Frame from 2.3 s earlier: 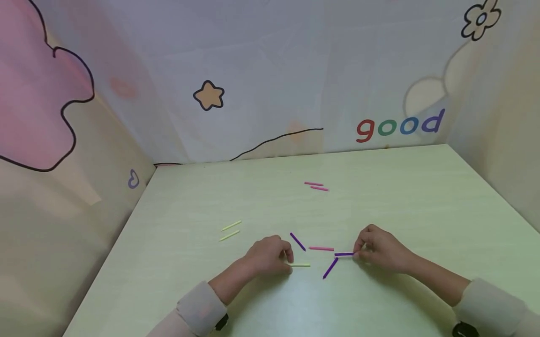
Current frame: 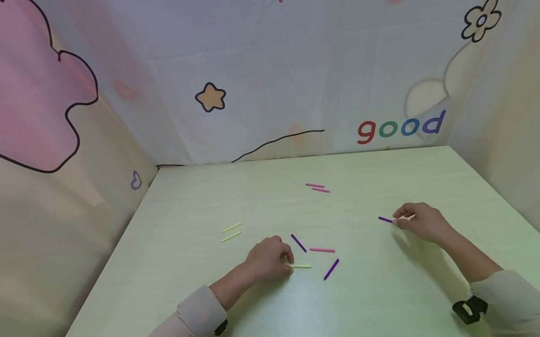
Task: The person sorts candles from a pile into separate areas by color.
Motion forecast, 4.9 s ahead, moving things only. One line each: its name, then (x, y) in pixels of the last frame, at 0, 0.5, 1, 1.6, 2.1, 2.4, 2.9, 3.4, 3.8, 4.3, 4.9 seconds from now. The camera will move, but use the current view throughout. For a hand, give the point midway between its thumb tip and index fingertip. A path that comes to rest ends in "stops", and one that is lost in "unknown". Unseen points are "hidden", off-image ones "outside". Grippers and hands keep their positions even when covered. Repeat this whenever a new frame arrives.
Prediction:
yellow candle: (300, 267) (299, 267) (299, 267) (297, 262) (283, 259) (275, 255) (267, 252) (256, 248) (246, 245) (236, 243) (230, 244)
left hand: (292, 260) (291, 260) (291, 259) (287, 256) (275, 253) (269, 249) (261, 246) (251, 243) (243, 241) (233, 239) (227, 242)
right hand: (388, 218) (376, 228) (365, 238) (358, 246) (347, 250) (343, 251) (336, 255) stops

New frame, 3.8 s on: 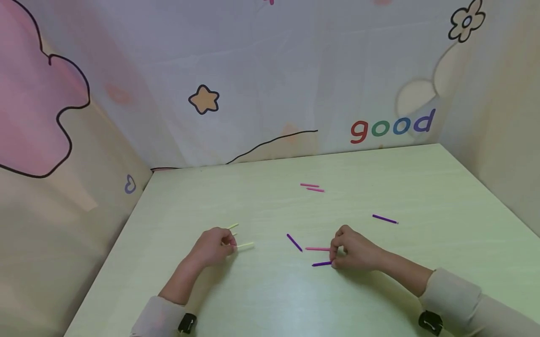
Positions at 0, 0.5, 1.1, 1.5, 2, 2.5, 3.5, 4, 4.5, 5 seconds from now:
yellow candle: (243, 246) (232, 244) (227, 245) (223, 247) stops
purple candle: (324, 264) (324, 263) (325, 263) (324, 263) (324, 263) (325, 264) (327, 255) (337, 252) (346, 247) (357, 238)
left hand: (240, 243) (229, 240) (224, 243) (222, 245) (219, 244) (221, 241) (228, 243) (236, 244) (248, 243) (256, 241)
right hand: (332, 256) (329, 253) (330, 257) (331, 257) (332, 258) (332, 256) (336, 249) (345, 246) (353, 242) (363, 235)

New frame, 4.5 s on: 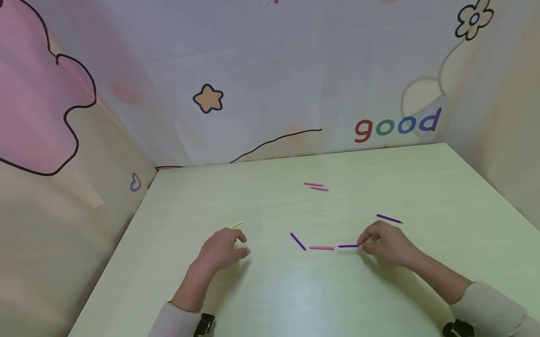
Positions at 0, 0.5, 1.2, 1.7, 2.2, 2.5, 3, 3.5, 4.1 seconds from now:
purple candle: (350, 246) (361, 237) (380, 230) (389, 225) (395, 223) stops
left hand: (252, 242) (259, 240) (270, 238) (280, 236) (287, 236) (291, 237) (297, 237) stops
right hand: (357, 241) (367, 234) (385, 228) (394, 224) (399, 222) stops

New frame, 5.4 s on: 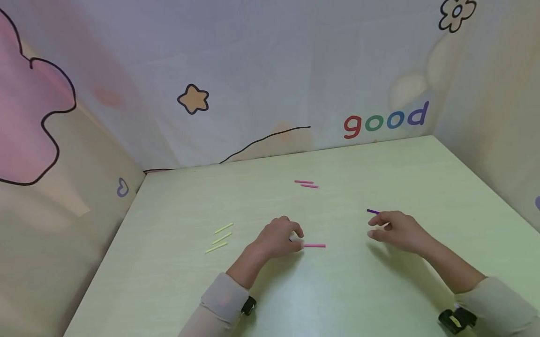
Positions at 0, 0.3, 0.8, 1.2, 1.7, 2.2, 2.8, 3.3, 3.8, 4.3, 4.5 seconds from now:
left hand: (302, 237) (303, 239) (304, 243) (302, 242) (304, 243) (305, 244) (304, 243) (304, 242) (304, 244) (296, 243) (294, 244)
right hand: (364, 226) (356, 230) (343, 233) (337, 233) (335, 234) (330, 237) (325, 239) stops

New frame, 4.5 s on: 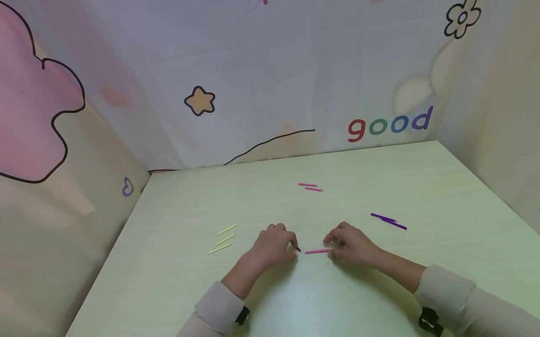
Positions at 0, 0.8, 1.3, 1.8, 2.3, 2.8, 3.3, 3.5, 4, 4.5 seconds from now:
pink candle: (317, 252) (317, 252) (318, 248) (319, 232) (320, 223) (319, 217) (318, 207) (317, 203) (317, 196) (318, 193)
left hand: (297, 246) (294, 247) (294, 244) (290, 236) (289, 235) (287, 239) (287, 238) stops
right hand: (326, 244) (328, 245) (331, 242) (330, 227) (331, 220) (330, 213) (329, 205) (327, 200) (326, 194) (327, 193)

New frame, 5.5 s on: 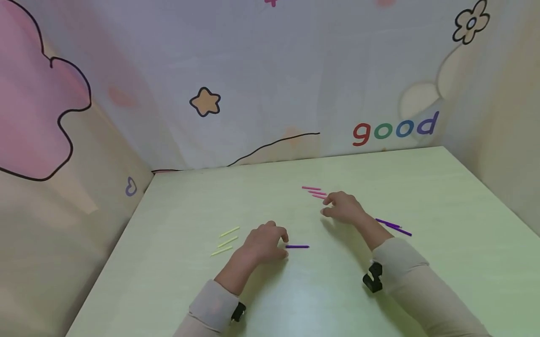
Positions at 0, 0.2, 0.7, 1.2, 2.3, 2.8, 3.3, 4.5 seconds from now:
purple candle: (297, 247) (297, 247) (297, 247) (300, 248) (300, 247) (300, 248) (302, 251) (330, 242)
left hand: (288, 243) (288, 245) (286, 244) (289, 245) (278, 246) (274, 251) (274, 251) (288, 247)
right hand: (322, 205) (321, 211) (321, 220) (324, 230) (310, 238) (309, 244) (311, 244) (340, 240)

